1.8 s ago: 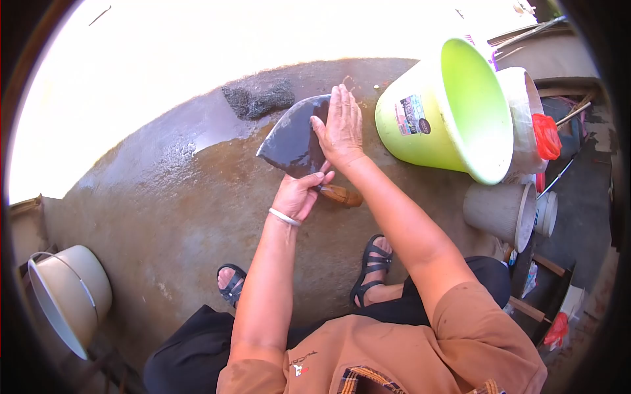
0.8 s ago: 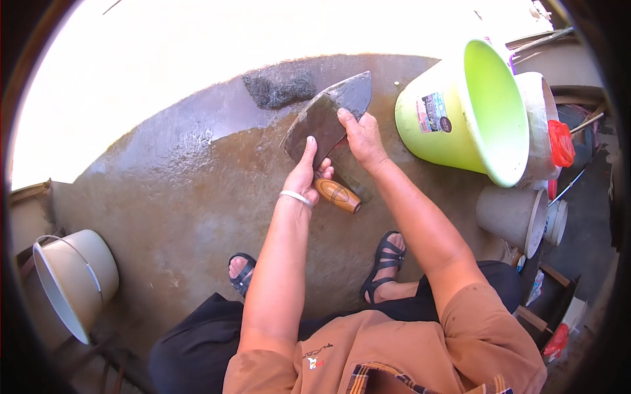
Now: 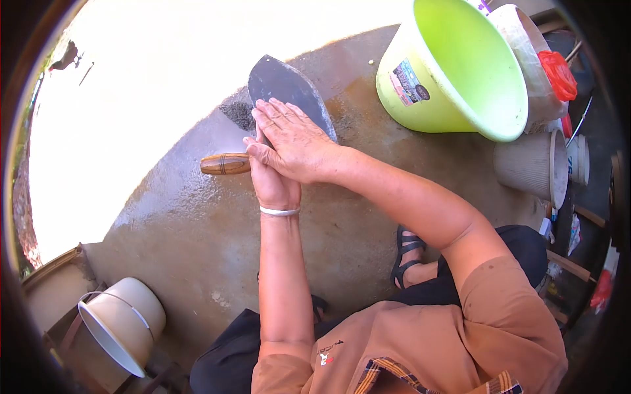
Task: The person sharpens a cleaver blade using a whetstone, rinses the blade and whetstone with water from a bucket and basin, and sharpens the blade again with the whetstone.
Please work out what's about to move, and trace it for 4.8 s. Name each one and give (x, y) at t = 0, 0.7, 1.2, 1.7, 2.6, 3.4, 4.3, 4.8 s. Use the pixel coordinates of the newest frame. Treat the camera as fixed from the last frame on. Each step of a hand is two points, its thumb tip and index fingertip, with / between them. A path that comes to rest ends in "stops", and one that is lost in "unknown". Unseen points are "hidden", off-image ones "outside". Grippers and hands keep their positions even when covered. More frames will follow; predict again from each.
cleaver with wooden handle: (286, 106) (265, 111) (276, 118) (285, 116) (267, 106) (265, 136) (289, 108) (274, 94)
lime green plastic bucket: (454, 69) (454, 69) (454, 69) (454, 69) (399, 57) (314, 34) (365, 16) outside
left hand: (243, 142)/(265, 115) (242, 142)/(257, 117) (265, 139)/(277, 121) (271, 145)/(277, 128) (252, 125)/(264, 113) (264, 112)/(269, 99) (270, 124)/(279, 111) (280, 118)/(270, 106)
right hand: (250, 152)/(260, 111) (261, 149)/(245, 120) (273, 128)/(258, 100) (316, 182)/(296, 143) (477, 15)/outside outside outside unknown

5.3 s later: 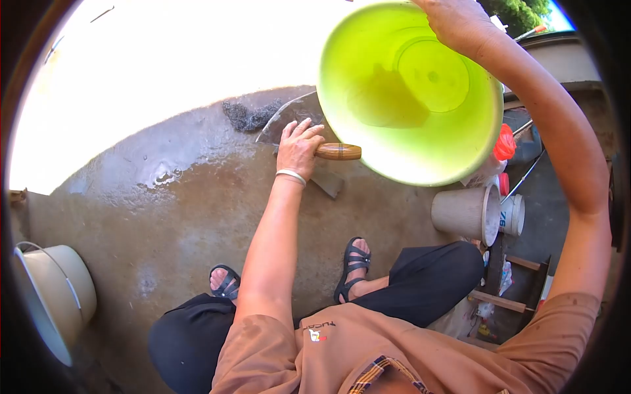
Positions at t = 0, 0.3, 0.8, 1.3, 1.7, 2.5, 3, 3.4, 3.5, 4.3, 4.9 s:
cleaver with wooden handle: (296, 118) (295, 122) (310, 128) (268, 123) (260, 127) (276, 124) (298, 129) (295, 126) (292, 127) (255, 101) hidden
lime green plastic bucket: (410, 94) (401, 82) (450, 59) (433, 77) (416, 91) (414, 123) (413, 94) (406, 94) (406, 96) (414, 90) (414, 90)
left hand: (315, 144)/(322, 141) (322, 145)/(330, 139) (328, 164)/(335, 158) (250, 127)/(251, 120) (232, 145)/(228, 133) (257, 141)/(270, 128) (272, 139)/(276, 126) (265, 135)/(266, 124) (261, 136)/(263, 126) (257, 128)/(250, 113) unknown
right hand: (440, 20)/(422, 3) (428, 6)/outside (455, 3)/outside (473, 26)/(464, 14) (474, 92)/(480, 82) (450, 162)/(440, 161) (452, 126)/(442, 125) (449, 124)/(435, 128) (447, 126)/(436, 127) (457, 144)/(441, 168) unknown

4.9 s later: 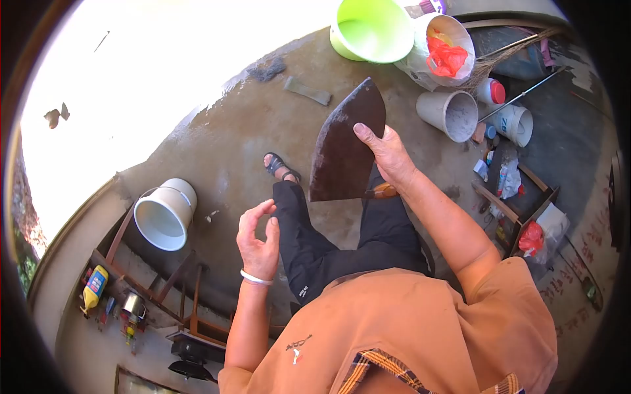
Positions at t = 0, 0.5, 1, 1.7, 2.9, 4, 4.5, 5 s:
cleaver with wooden handle: (345, 148) (387, 223) (354, 244) (350, 174) (338, 207) (333, 126) hidden hidden
left hand: (275, 220)/(272, 203) (354, 257)/(375, 228) (308, 280)/(334, 213) (371, 265)/(365, 212) (346, 264)/(339, 246) (303, 140)/(314, 145) (371, 143)/(366, 152) (397, 229)/(389, 226)
right hand: (361, 124)/(352, 123) (381, 158)/(345, 178) (320, 181)/(300, 198) (387, 108)/(363, 104) (324, 252)/(349, 238) (432, 205)/(431, 205) (355, 275)/(348, 272) (329, 300)/(319, 300)

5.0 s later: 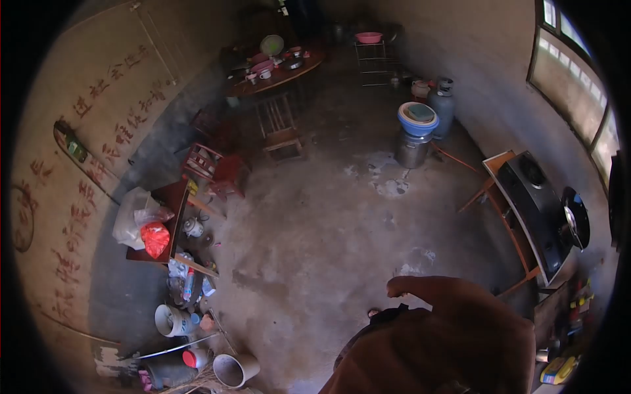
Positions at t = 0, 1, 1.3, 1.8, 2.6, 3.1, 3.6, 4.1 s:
cleaver with wooden handle: hidden (280, 242) (289, 193) hidden hidden (323, 87) (337, 80) (359, 69)
left hand: (300, 359)/(306, 362) (279, 250)/(276, 255) (283, 187)/(279, 193) (294, 127)/(290, 131) (318, 92)/(315, 95) (324, 87)/(322, 90) (342, 79)/(343, 81) (360, 68)/(362, 70)
right hand: (387, 299)/(398, 298) (392, 219)/(395, 225) (390, 194)/(392, 198) (372, 139)/(375, 142) (378, 89)/(380, 91) (369, 63)/(370, 67) (375, 43)/(375, 51) (375, 43)/(374, 44)

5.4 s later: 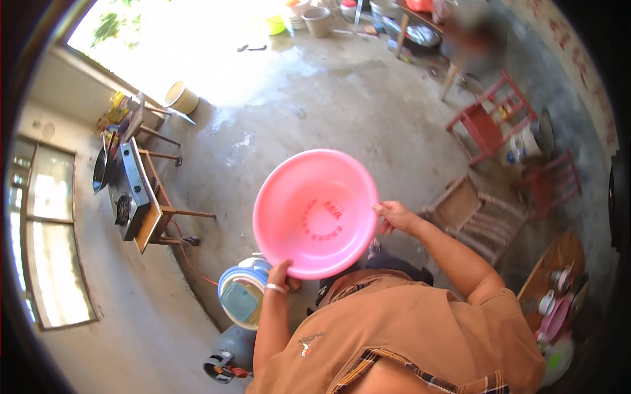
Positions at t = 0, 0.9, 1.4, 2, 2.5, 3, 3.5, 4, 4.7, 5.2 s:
cleaver with wooden handle: (294, 282) (231, 141) (218, 110) (194, 100) hidden hidden hidden hidden (229, 121) (226, 113)
pink basin with red lettering: (315, 214) (214, 104) (197, 93) (181, 90) (189, 100) (198, 115) (204, 117) (206, 119) (214, 123) (215, 123)
cream bucket with wire handle: (181, 98) (181, 98) (181, 98) (181, 98) (181, 98) (185, 112) (188, 102) stops
left hand: (290, 258)/(292, 259) (219, 137)/(220, 139) (208, 110)/(210, 113) (189, 100)/(191, 103) (194, 99)/(196, 102) (201, 108)/(204, 109) (210, 112)/(213, 114) (216, 114)/(218, 116) (226, 118)/(228, 121) (225, 120)/(227, 120)
right hand: (374, 207)/(372, 215) (303, 93)/(307, 96) (272, 38)/(275, 39) (227, 50)/(230, 51) (187, 75)/(189, 75) (174, 104)/(172, 102) (175, 95)/(175, 93) (175, 93)/(175, 91) (177, 92)/(177, 90) (180, 91)/(179, 90)

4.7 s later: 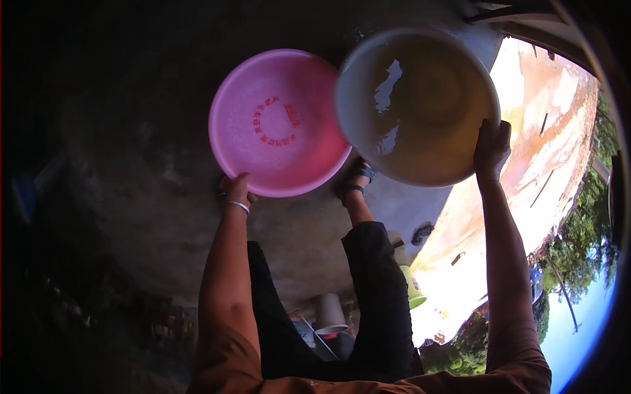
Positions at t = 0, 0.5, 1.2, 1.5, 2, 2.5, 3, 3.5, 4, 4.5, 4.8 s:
cleaver with wooden handle: (227, 185) (237, 201) (255, 226) (264, 237) (274, 254) (356, 257) (384, 272) (385, 249) (394, 231) (388, 228) (382, 225)
pink basin with red lettering: (280, 123) (284, 123) (304, 138) (323, 158) (367, 233) (360, 281) (349, 288) (346, 279) stops
cream bucket with wire handle: (417, 106) (424, 103) (454, 110) (471, 113) stops
left hand: (249, 175)/(244, 169) (249, 168)/(249, 168) (257, 189)/(256, 187) (269, 213)/(267, 210) (299, 239)/(297, 221) (348, 267)/(338, 267) (384, 278)/(375, 277) (394, 249)/(386, 244) (402, 227)/(394, 225) (391, 221)/(387, 221) (388, 218)/(386, 216)
right hand: (485, 119)/(492, 125) (475, 126)/(485, 128) (501, 118)/(506, 119) (467, 184)/(470, 175) (357, 272)/(356, 260) (332, 306)/(331, 298) (322, 303)/(322, 298) (321, 290)/(315, 284) (386, 259)/(394, 261) (387, 246)/(391, 251) (392, 270)/(392, 269)

